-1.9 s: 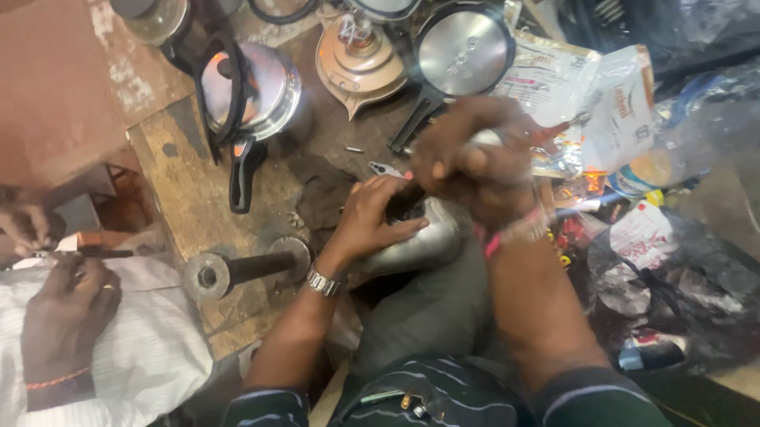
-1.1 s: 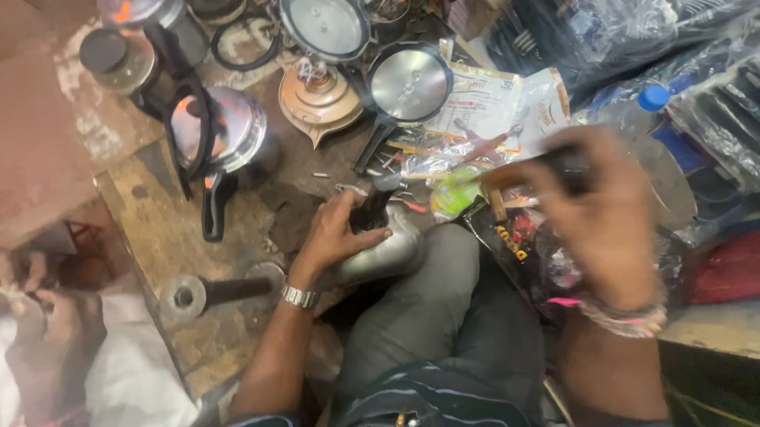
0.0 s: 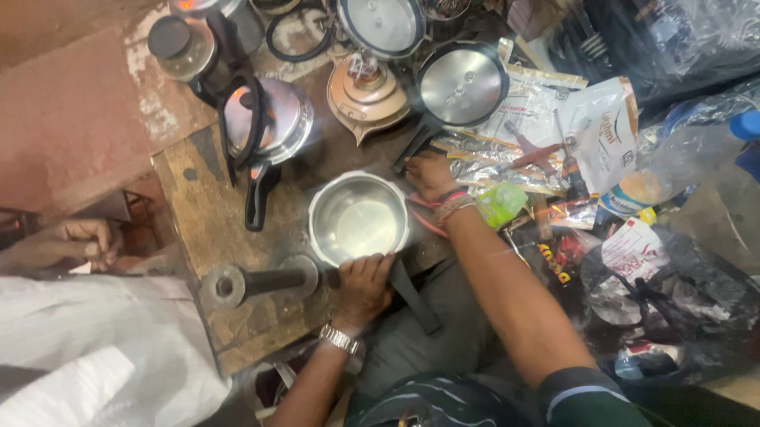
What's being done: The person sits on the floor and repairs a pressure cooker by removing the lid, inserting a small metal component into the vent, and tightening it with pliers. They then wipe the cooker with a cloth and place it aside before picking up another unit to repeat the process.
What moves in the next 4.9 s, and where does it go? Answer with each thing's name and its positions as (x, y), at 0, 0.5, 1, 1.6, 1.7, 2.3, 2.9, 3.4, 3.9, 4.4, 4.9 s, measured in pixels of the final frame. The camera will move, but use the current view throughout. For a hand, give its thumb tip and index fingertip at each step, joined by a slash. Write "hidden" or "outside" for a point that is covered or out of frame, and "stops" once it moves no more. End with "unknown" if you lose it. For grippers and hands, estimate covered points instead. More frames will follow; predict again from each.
steel pressure cooker body: (359, 222) (358, 223) (356, 218) (361, 196) (365, 192) (371, 216) (372, 212) (370, 224) stops
pressure cooker lid with black handle: (461, 85) (451, 79) (438, 63) (444, 109) (456, 130) (278, 268) (277, 262) (240, 321) (277, 295) (311, 274) (287, 258)
black cooker vent weight: hidden hidden hidden hidden hidden (357, 184) (362, 175) (360, 190) (363, 195) (363, 196) (360, 168)
left hand: (385, 286)/(390, 252) (383, 283)/(390, 249) (384, 283)/(387, 246) (385, 265)/(392, 228) (387, 265)/(393, 225) (412, 286)/(397, 272) (421, 284)/(414, 275) (348, 177)/(331, 157) (351, 172)/(347, 157) (321, 188)/(303, 175) (300, 207)/(315, 189)
right hand: (411, 175)/(407, 163) (394, 139)/(394, 140) (395, 127)/(394, 131) (448, 175)/(453, 187) (465, 204)/(475, 201) (439, 248)/(422, 208) (431, 245)/(423, 203) (433, 282)/(447, 207) (443, 246)/(450, 217) (439, 248)/(437, 209) (430, 232)/(434, 200)

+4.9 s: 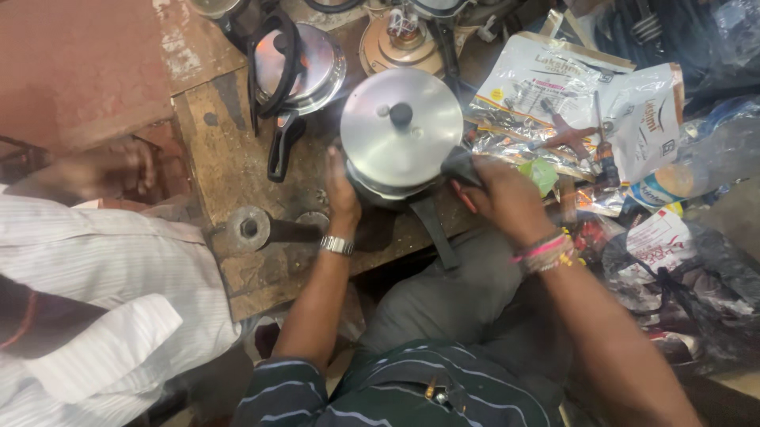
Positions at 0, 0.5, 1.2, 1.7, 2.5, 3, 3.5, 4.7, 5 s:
pressure cooker lid with black handle: (401, 127) (398, 145) (396, 148) (400, 150) (397, 151) (397, 149) (398, 145) (395, 154) (396, 153)
black cooker vent weight: (400, 114) (395, 133) (389, 138) (393, 139) (391, 138) (391, 137) (392, 132) (389, 142) (390, 142)
left hand: (330, 151)/(345, 137) (349, 149)/(346, 135) (380, 108)/(369, 95) (375, 109)/(362, 112) (381, 98)/(373, 108) (390, 101)/(375, 110) (395, 82)/(387, 99) (428, 166)/(368, 118) (425, 165)/(377, 112)
right hand: (465, 188)/(474, 155) (457, 206)/(463, 168) (440, 236)/(478, 165) (460, 227)/(482, 154) (463, 208)/(477, 131) (461, 190)/(476, 129) (477, 219)/(490, 138) (473, 223)/(488, 145) (473, 210)/(482, 159)

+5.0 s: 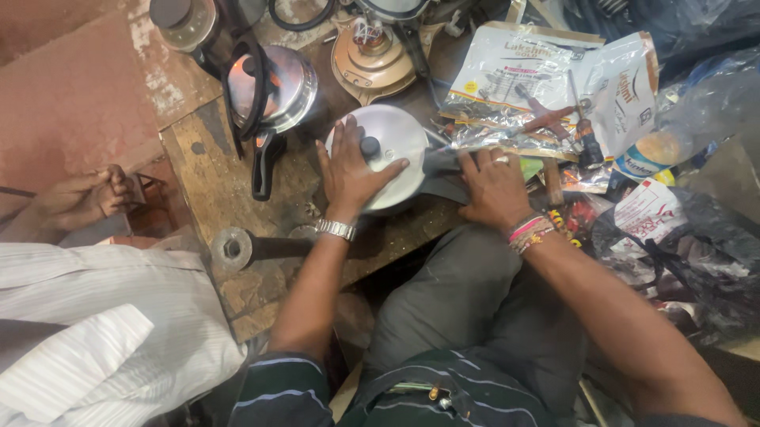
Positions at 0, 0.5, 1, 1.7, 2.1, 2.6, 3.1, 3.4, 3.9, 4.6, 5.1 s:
steel pressure cooker body: (378, 176) (379, 173) (380, 172) (405, 192) (402, 190) (401, 192) (403, 193) (423, 199) (565, 211) (576, 266) (578, 266)
pressure cooker lid with black handle: (376, 157) (377, 151) (377, 151) (407, 175) (404, 174) (402, 178) (403, 181) (425, 187) (590, 348) hidden hidden
left hand: (407, 165)/(353, 118) (399, 157)/(361, 113) (394, 156)/(367, 117) (359, 140)/(358, 127) (367, 169)/(365, 181) (400, 162)/(392, 173) (368, 200)/(372, 204) (379, 214)/(383, 205) (48, 174)/(81, 167) (50, 186)/(54, 185) (55, 188)/(77, 185)
right hand: (462, 203)/(463, 151) (462, 208)/(472, 162) (476, 201)/(474, 191) (494, 226)/(496, 225) (488, 229)/(493, 215) (459, 253)/(469, 221) (432, 256)/(447, 231) (454, 280)/(465, 242) (506, 305)/(521, 262) (513, 302)/(524, 261) (511, 293)/(521, 255)

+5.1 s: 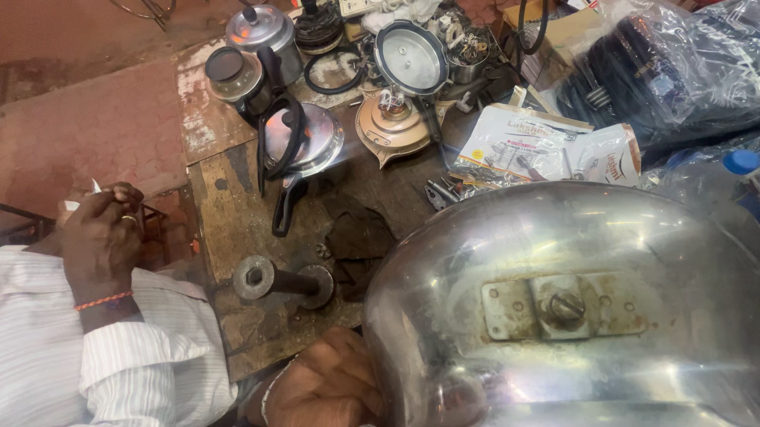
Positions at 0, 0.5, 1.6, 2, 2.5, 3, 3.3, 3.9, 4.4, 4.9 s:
steel pressure cooker body: (558, 302) (470, 198) (382, 221) (384, 223) (385, 222) (384, 224) (381, 225) (387, 228) (380, 92) (307, 51)
pressure cooker lid with black handle: hidden (479, 224) (383, 206) (385, 212) (386, 209) (387, 208) (384, 209) (388, 210) (371, 71) (303, 22)
black cooker vent weight: hidden hidden (381, 198) (376, 202) (379, 201) (382, 200) (379, 198) (385, 200) (351, 53) (294, 9)
left hand: (88, 196)/(109, 195) (409, 272)/(403, 251) (387, 202)/(382, 187) (375, 198)/(376, 192) (344, 200)/(364, 205) (396, 289)/(388, 277) (419, 284)/(425, 283) (413, 301)/(401, 283) (395, 200)/(397, 187) (337, 48)/(336, 54)
right hand: (501, 325)/(509, 290) (476, 322)/(482, 292) (406, 285)/(412, 264) (403, 285)/(412, 264) (410, 291)/(424, 252) (422, 305)/(434, 271) (427, 303)/(437, 271) (432, 316)/(438, 282) (432, 308)/(429, 282) (441, 303)/(438, 289)

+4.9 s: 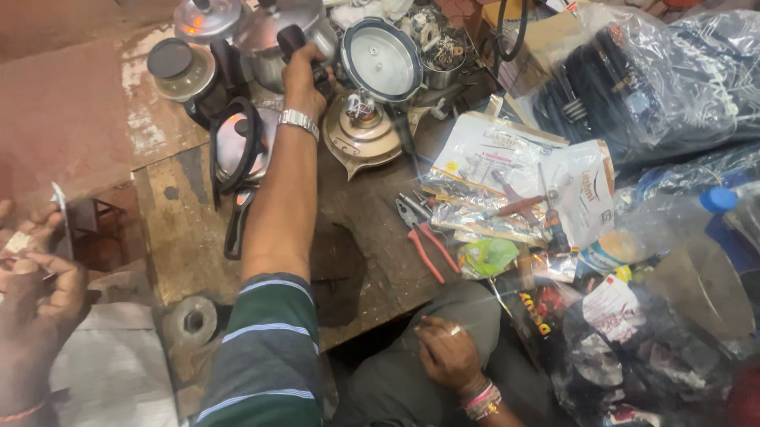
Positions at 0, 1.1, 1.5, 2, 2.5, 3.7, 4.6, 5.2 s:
steel pressure cooker body: (283, 53) (292, 67) (292, 106) stops
pressure cooker lid with black handle: (278, 21) (288, 44) (273, 57) hidden hidden hidden hidden hidden
black cooker vent weight: (268, 4) (284, 27) hidden hidden hidden hidden hidden hidden
dark brown cloth: (337, 270) (337, 270) (337, 270) (337, 270) (334, 266) (354, 204) (407, 283) (407, 283)
left hand: (318, 51)/(317, 56) (309, 83)/(303, 84) (369, 127)/(305, 93) (311, 217)/(327, 201) (323, 271)/(307, 245) (337, 214)/(337, 195) (345, 285)/(331, 267) (346, 265)/(341, 256)

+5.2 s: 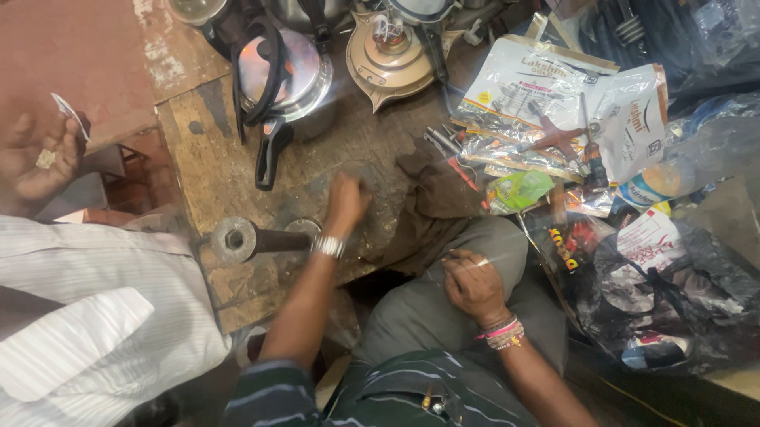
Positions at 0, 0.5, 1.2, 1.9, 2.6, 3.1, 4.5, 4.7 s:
dark brown cloth: (433, 204) (439, 194) (379, 133) (360, 146) (386, 152) (401, 175) (382, 184) (384, 182)
green plastic packet: (519, 191) (519, 191) (519, 191) (519, 191) (519, 191) (519, 191) (624, 181) (584, 198)
left hand: (366, 197)/(361, 188) (445, 208)/(424, 169) (398, 156)/(386, 132) (375, 170)/(371, 146) (372, 166)/(373, 145) (397, 203)/(409, 183) (400, 223)/(387, 198) (400, 222)/(388, 197)
right hand: (450, 269)/(445, 260) (451, 270)/(447, 259) (452, 272)/(447, 261) (451, 272)/(447, 262) (388, 329)/(402, 308) (430, 281)/(437, 261) (645, 172)/(652, 175) (606, 194)/(609, 189)

